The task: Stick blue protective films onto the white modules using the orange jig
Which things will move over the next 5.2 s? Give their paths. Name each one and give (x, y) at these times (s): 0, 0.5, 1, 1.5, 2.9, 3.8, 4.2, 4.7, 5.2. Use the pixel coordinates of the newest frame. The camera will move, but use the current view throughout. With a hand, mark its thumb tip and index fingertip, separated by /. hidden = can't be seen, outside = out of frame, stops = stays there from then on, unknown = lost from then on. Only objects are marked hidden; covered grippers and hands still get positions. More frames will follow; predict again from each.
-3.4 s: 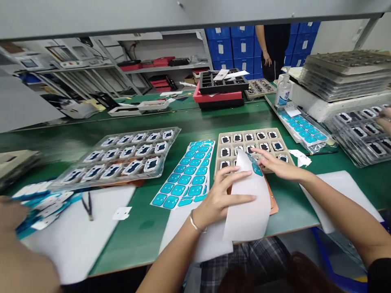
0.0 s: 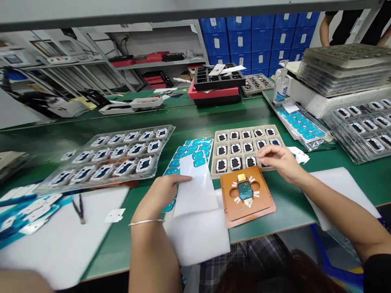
white backing strip: (195, 184) (189, 183) (189, 183) (189, 183) (189, 183) (194, 183) (197, 160) (227, 167) (224, 172)
blue protective film: (199, 162) (199, 162) (198, 161) (198, 161) (198, 161) (200, 159) (208, 154) (235, 175) (239, 182)
blue protective film: (198, 155) (199, 155) (199, 155) (199, 155) (199, 155) (203, 152) (217, 144) (247, 169) (252, 179)
white module: (261, 144) (262, 145) (260, 148) (255, 183) (244, 190) (262, 145) stops
left hand: (181, 180)/(191, 182) (221, 182)/(228, 178) (249, 219)/(250, 194) (247, 216)/(249, 195) (247, 201)/(244, 182) (206, 171)/(191, 156) (203, 163)/(201, 147) (220, 172)/(235, 167) (223, 176)/(234, 173)
right hand: (259, 159)/(259, 158) (263, 151)/(259, 150) (260, 152)/(256, 147) (259, 189)/(254, 179) (249, 200)/(251, 193) (266, 144)/(264, 146) (257, 160)/(251, 161) (247, 177)/(243, 164) (240, 201)/(237, 175)

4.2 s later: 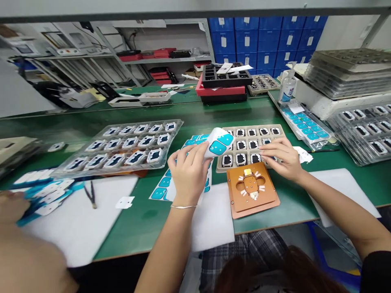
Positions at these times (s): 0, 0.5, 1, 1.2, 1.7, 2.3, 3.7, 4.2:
white backing strip: (208, 153) (237, 160) (233, 165) (231, 165) (219, 157) (209, 167) (199, 166) (199, 166)
blue protective film: (218, 148) (243, 169) (246, 175) (246, 172) (255, 172) (254, 179) (252, 185) (252, 185)
blue protective film: (226, 139) (254, 163) (259, 173) (252, 166) (237, 149) (231, 153) (227, 147) (227, 147)
left hand: (211, 157)/(211, 141) (228, 165)/(243, 161) (231, 169)/(242, 167) (231, 166)/(242, 166) (210, 159)/(221, 150) (222, 170)/(220, 156) (245, 199)/(252, 188) (253, 204)/(256, 190)
right hand: (264, 157)/(258, 157) (253, 171)/(250, 159) (247, 193)/(244, 169) (254, 178)/(251, 179) (263, 168)/(257, 170) (262, 174)/(259, 179) (261, 163)/(253, 161) (262, 159)/(260, 156)

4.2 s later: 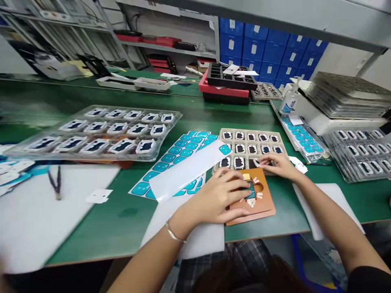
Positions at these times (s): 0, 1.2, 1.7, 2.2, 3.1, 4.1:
white module: (259, 163) (254, 182) (252, 187) (251, 192) (250, 189) (249, 189)
right hand: (261, 165)/(258, 161) (261, 185)/(256, 181) (258, 184)/(256, 181) (247, 204)/(249, 191) stops

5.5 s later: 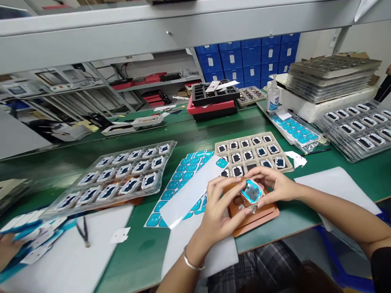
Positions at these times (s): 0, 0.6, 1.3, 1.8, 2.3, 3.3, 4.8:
white backing strip: (192, 191) (192, 191) (192, 191) (192, 191) (191, 190) (201, 186) (205, 189)
blue protective film: (252, 192) (250, 212) (251, 203) (254, 203) (255, 161) hidden hidden
blue protective film: (222, 163) (222, 163) (222, 163) (222, 163) (222, 162) (241, 167) (252, 192)
white module: (252, 192) (253, 210) (251, 203) (255, 203) (257, 160) (252, 169) (252, 169)
left hand: (249, 206)/(247, 184) (243, 205)/(240, 209) (249, 211)/(255, 216) (249, 207)/(248, 193) (213, 174)/(201, 166) (224, 178)/(224, 170) (223, 178)/(222, 169)
right hand: (257, 211)/(244, 180) (256, 229)/(240, 202) (255, 221)/(240, 193) (267, 222)/(241, 194) (256, 169)/(256, 156) (253, 177)/(243, 175) (258, 187)/(259, 186)

